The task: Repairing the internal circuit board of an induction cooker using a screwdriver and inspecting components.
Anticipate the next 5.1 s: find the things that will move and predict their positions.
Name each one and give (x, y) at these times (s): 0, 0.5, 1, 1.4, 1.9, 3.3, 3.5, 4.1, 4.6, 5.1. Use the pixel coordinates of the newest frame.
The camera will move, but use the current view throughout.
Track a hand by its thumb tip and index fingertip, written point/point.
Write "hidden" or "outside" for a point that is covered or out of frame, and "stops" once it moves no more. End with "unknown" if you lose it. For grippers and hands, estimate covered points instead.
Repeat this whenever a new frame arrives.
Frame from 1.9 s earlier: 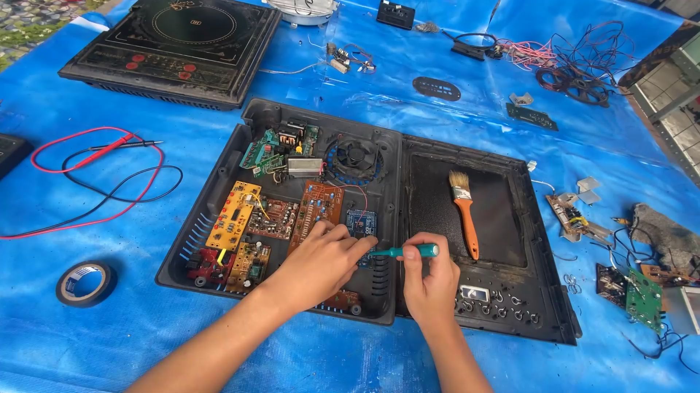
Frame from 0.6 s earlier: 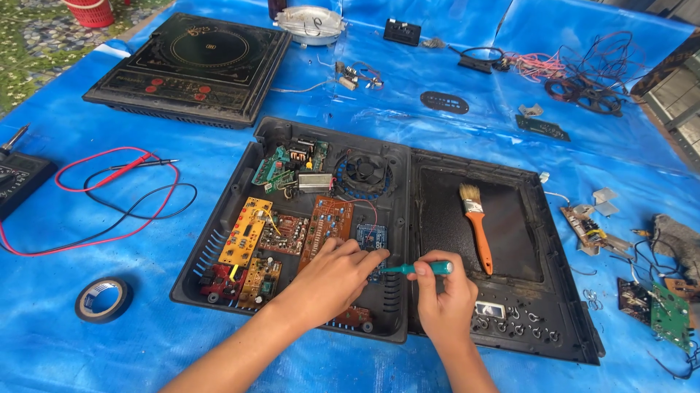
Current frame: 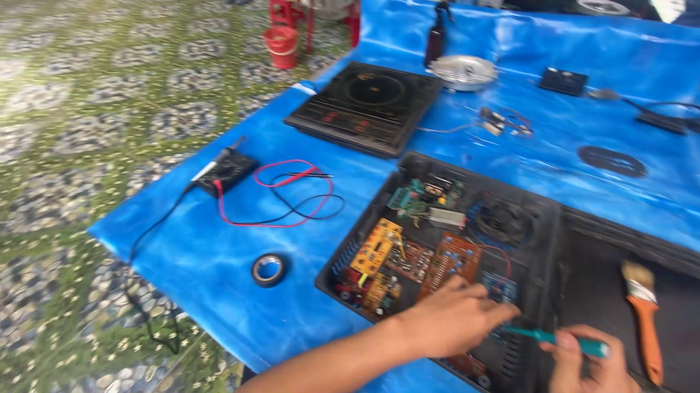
teal screwdriver: (553, 338) (551, 337) (550, 337) (549, 337) (549, 337) (554, 328) (555, 326) (570, 336) (566, 340) (552, 346)

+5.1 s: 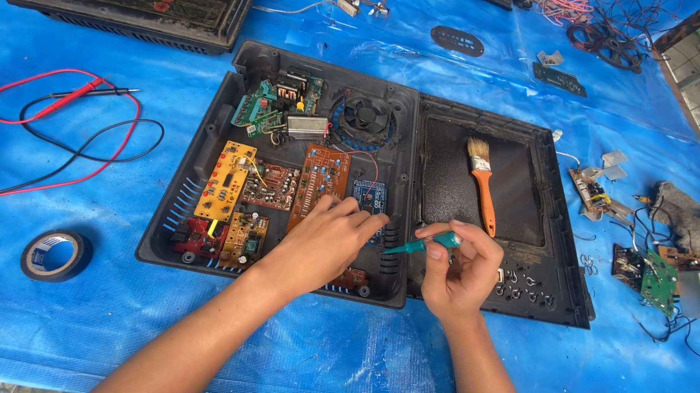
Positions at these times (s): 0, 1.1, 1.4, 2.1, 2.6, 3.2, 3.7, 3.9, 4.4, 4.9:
teal screwdriver: (422, 245) (423, 231) (424, 234) (420, 260) (418, 254) (414, 250) (407, 255) (408, 257) (407, 258) (402, 259)
left hand: (351, 242)/(381, 222) (349, 244)/(379, 222) (350, 243)/(379, 222) (350, 243)/(379, 222) (352, 243)/(381, 221) (357, 238)/(376, 226) (353, 255)/(373, 237) (356, 255)/(375, 235) (357, 255)/(379, 238) (359, 257)/(379, 239)
right hand: (435, 243)/(453, 225) (425, 229)/(434, 221) (425, 228)/(432, 225) (416, 257)/(424, 247) (420, 249)/(429, 236) (419, 244)/(429, 234) (408, 252)/(418, 239) (408, 254)/(418, 241) (408, 255)/(418, 241) (401, 258)/(414, 244)

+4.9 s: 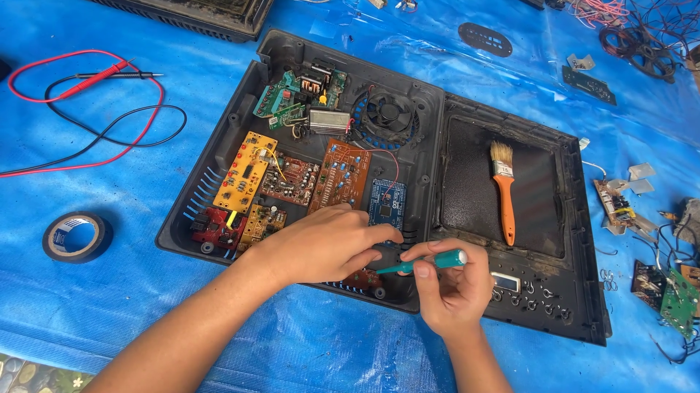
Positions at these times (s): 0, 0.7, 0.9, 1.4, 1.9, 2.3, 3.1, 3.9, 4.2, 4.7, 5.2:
teal screwdriver: (421, 264) (413, 270) (415, 270) (419, 269) (413, 273) (419, 271) (426, 270) (434, 271) (438, 269) (444, 264) (410, 243)
left hand: (376, 258)/(397, 241) (376, 256)/(398, 241) (376, 256)/(399, 242) (376, 258)/(396, 244) (377, 256)/(398, 243) (378, 257)/(397, 244) (376, 257)/(398, 243) (377, 255)/(397, 241) (378, 255)/(401, 239) (375, 211)/(380, 204) (305, 186)/(315, 166)
right hand: (421, 263)/(435, 249) (413, 270)/(424, 257) (414, 269)/(425, 255) (424, 264)/(434, 255) (412, 273)/(424, 262) (420, 269)/(433, 260) (431, 268)/(443, 260) (439, 268)/(454, 259) (443, 266)/(455, 257) (448, 265)/(464, 255) (406, 263)/(408, 247)

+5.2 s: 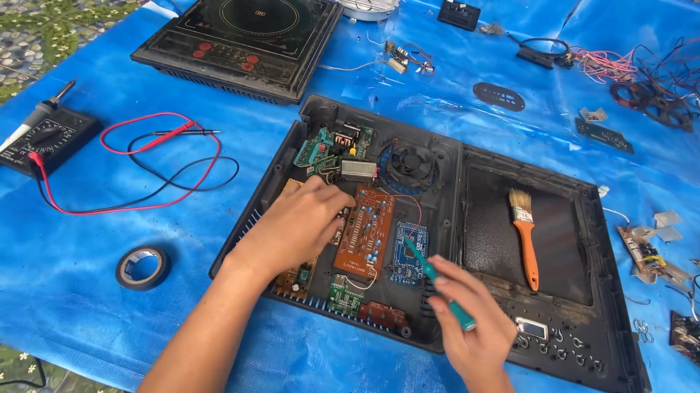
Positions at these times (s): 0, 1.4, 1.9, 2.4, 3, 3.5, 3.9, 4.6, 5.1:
teal screwdriver: (436, 278) (401, 273) stops
left hand: (339, 224)/(348, 207) (339, 235)/(372, 203) (338, 235)/(372, 206) (337, 231)/(368, 207) (333, 228)/(363, 202) (335, 227)/(367, 204) (332, 232)/(368, 210) stops
right hand: (433, 297)/(434, 282) (407, 292)/(402, 270) (407, 293)/(401, 271) (404, 294)/(399, 273) stops

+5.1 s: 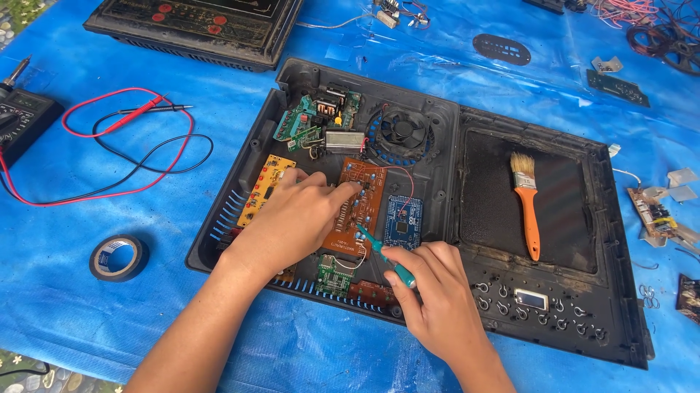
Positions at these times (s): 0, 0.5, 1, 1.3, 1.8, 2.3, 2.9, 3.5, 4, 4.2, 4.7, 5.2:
left hand: (321, 212)/(353, 188) (330, 210)/(353, 178) (332, 205)/(355, 175) (330, 206)/(353, 178) (327, 226)/(346, 188) (323, 224)/(318, 236) (324, 226)/(319, 237) (328, 228)/(325, 234) (324, 229)/(325, 228) (335, 201)/(330, 204) (326, 199)/(332, 197) (332, 204)/(332, 201)
right hand: (389, 277)/(385, 253) (388, 278)/(385, 253) (387, 278)/(384, 254) (388, 278)/(384, 254) (388, 277)/(385, 254) (388, 277)/(385, 253) (387, 278)/(385, 253) (388, 277)/(385, 253) (387, 276)/(384, 254) (387, 278)/(383, 253) (402, 287)/(399, 261) (387, 283)/(385, 260)

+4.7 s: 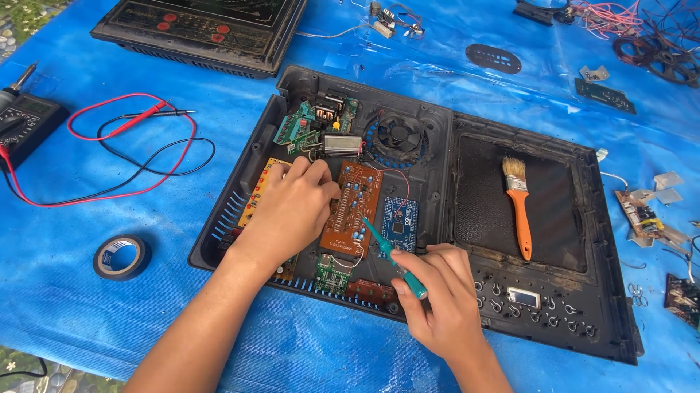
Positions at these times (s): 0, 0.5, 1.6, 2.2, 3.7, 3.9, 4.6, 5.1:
teal screwdriver: (394, 257) (383, 259) (381, 255) stops
left hand: (324, 200)/(330, 198) (330, 205)/(330, 202) (325, 197)/(330, 194) (323, 199)/(330, 201) (331, 197)/(335, 181) stops
right hand: (397, 282)/(395, 257) (384, 279)/(382, 257) stops

